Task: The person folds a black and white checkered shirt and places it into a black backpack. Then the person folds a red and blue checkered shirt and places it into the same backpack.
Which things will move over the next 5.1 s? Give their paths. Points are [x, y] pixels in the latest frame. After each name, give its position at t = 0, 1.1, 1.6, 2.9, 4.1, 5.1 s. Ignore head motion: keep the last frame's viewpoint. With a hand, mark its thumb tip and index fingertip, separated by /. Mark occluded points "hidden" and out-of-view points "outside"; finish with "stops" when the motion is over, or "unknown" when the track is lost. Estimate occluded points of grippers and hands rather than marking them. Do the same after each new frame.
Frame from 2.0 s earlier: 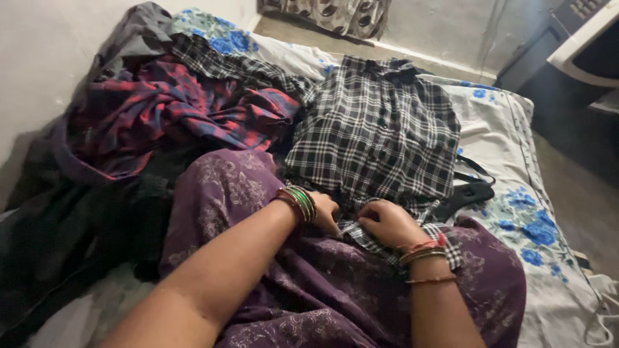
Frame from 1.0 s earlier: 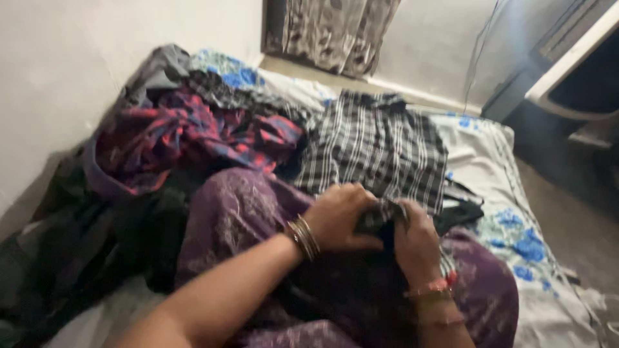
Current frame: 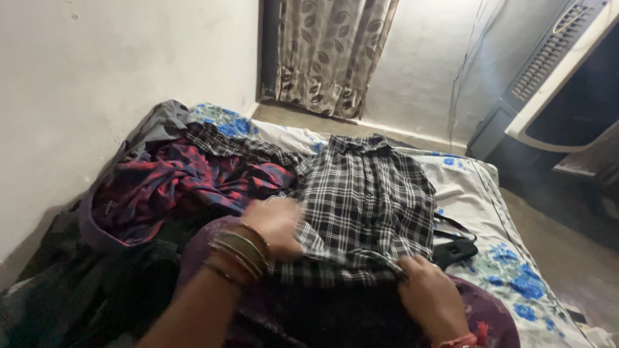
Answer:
black and white checkered shirt: [363, 205] [352, 226] [340, 215] [285, 242] [305, 215] [379, 143]
left hand: [312, 239]/[309, 204] outside/[400, 309] [355, 241]/[369, 252] [198, 164]/[193, 157] [255, 196]/[256, 202] [309, 142]/[314, 127]
right hand: [395, 275]/[395, 259] [391, 237]/[409, 242] [397, 241]/[383, 239] [366, 277]/[362, 268] [408, 226]/[404, 234] [465, 194]/[471, 175]

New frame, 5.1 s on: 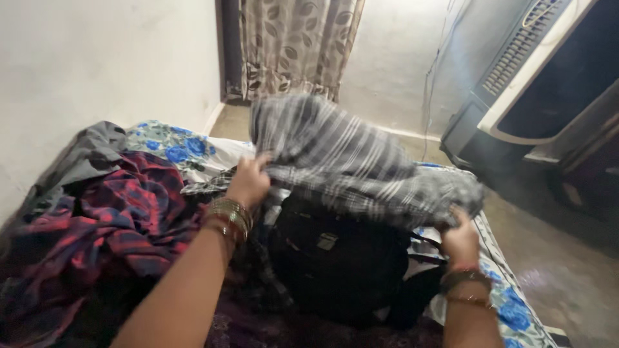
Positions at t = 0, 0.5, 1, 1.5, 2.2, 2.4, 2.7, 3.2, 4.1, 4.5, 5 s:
black and white checkered shirt: [348, 169] [321, 198] [324, 199] [315, 202] [316, 210] [320, 210] [315, 215] [316, 218] [308, 214] [329, 203] [317, 209]
left hand: [263, 173]/[270, 152] [250, 231]/[255, 213] [232, 228]/[230, 225] [186, 241]/[186, 221] [119, 216]/[146, 206] [110, 215]/[138, 200] [102, 231]/[118, 221] [109, 178]/[109, 173] [326, 264]/[327, 255] [331, 218]/[328, 208] [404, 268]/[410, 241]
right hand: [447, 224]/[452, 200] [312, 277]/[322, 233] [353, 268]/[350, 243] [362, 250]/[361, 240] [386, 286]/[390, 271] [402, 275]/[398, 269] [430, 291]/[424, 279] [456, 290]/[458, 289] [460, 301]/[460, 303] [495, 246]/[493, 238] [421, 265]/[420, 262]

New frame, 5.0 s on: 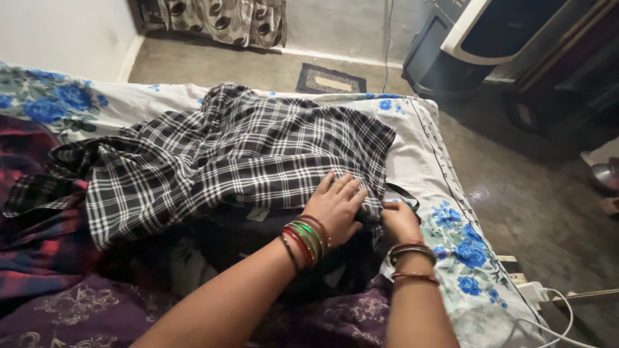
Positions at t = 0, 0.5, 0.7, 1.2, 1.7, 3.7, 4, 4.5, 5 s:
black and white checkered shirt: [256, 159] [251, 155] [242, 149] [221, 152] [227, 157] [202, 154] [187, 146] [217, 151] [244, 152]
left hand: [358, 222]/[364, 189] [341, 212]/[361, 208] [342, 241]/[358, 223] [214, 199]/[227, 214] [126, 201]/[118, 225] [112, 172]/[112, 170] [113, 168]/[117, 169] [116, 153]/[114, 159] [227, 174]/[237, 149]
right hand: [382, 208]/[382, 205] [449, 202]/[439, 215] [417, 199]/[419, 206] [226, 181]/[214, 170] [100, 162]/[146, 166] [211, 10]/[203, 14] outside [380, 133]/[374, 128] [363, 177]/[394, 172]

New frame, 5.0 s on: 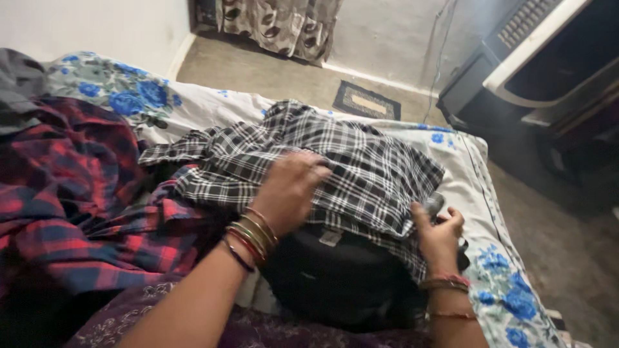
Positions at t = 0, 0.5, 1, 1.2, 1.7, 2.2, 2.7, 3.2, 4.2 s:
black and white checkered shirt: [314, 169] [300, 165] [299, 166] [307, 170] [309, 175] [306, 167] [309, 183] [312, 182] [319, 193]
left hand: [306, 191]/[321, 168] [335, 233]/[348, 192] [297, 210]/[322, 188] [295, 216]/[315, 197] [294, 244]/[315, 217] [358, 162]/[358, 144] [328, 119]/[327, 115] [324, 112]/[331, 108] [251, 144]/[255, 132]
right hand: [424, 209]/[454, 208] [421, 229]/[428, 211] [399, 245]/[394, 201] [408, 242]/[395, 209] [397, 251]/[391, 224] [371, 156]/[367, 143] [380, 135]/[377, 130] [385, 136]/[382, 127] [435, 201]/[431, 199]

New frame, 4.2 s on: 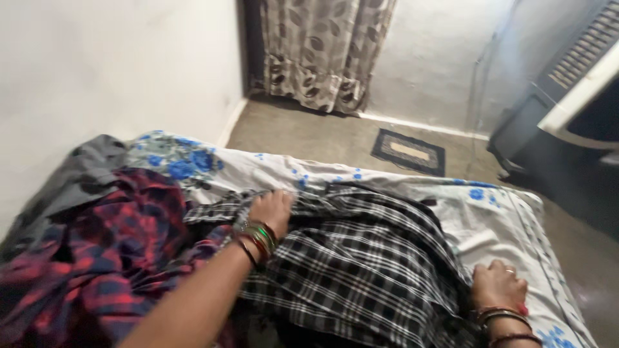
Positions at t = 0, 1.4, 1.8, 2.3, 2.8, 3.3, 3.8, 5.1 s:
black and white checkered shirt: [348, 261] [308, 239] [305, 246] [295, 237] [314, 234] [335, 255] [335, 257] [335, 251]
left hand: [284, 212]/[288, 200] [261, 190]/[269, 190] [229, 181]/[227, 173] [254, 190]/[260, 186] [273, 207]/[269, 196] [278, 188]/[279, 194] [276, 179]/[270, 178] [277, 201]/[274, 188]
right hand: [481, 276]/[476, 274] [276, 164]/[275, 166] [288, 187]/[284, 184] [269, 175]/[254, 176] [351, 114]/[361, 96] [434, 231]/[442, 213] [437, 219]/[434, 209] [436, 232]/[425, 221]

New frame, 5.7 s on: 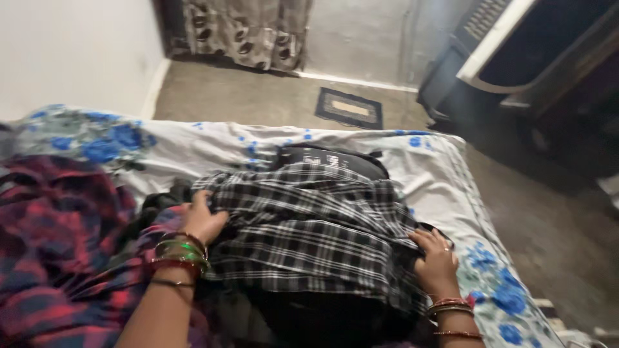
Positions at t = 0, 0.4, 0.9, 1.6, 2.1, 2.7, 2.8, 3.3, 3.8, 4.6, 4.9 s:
left hand: [223, 207]/[207, 185] [364, 232]/[368, 209] [394, 255]/[388, 218] [390, 257]/[384, 223] [399, 286]/[402, 247] [399, 293]/[403, 252] [398, 292]/[403, 252] [394, 267]/[392, 256] [380, 241]/[373, 213] [380, 246]/[372, 218] [378, 247]/[370, 217]
right hand: [432, 251]/[416, 228] [450, 250]/[442, 251] [427, 235]/[414, 233] [393, 277]/[387, 288] [425, 278]/[417, 276] [429, 247]/[424, 242] [440, 248]/[434, 245] [399, 236]/[395, 218] [385, 225]/[386, 206] [405, 218]/[409, 209] [431, 222]/[430, 215]

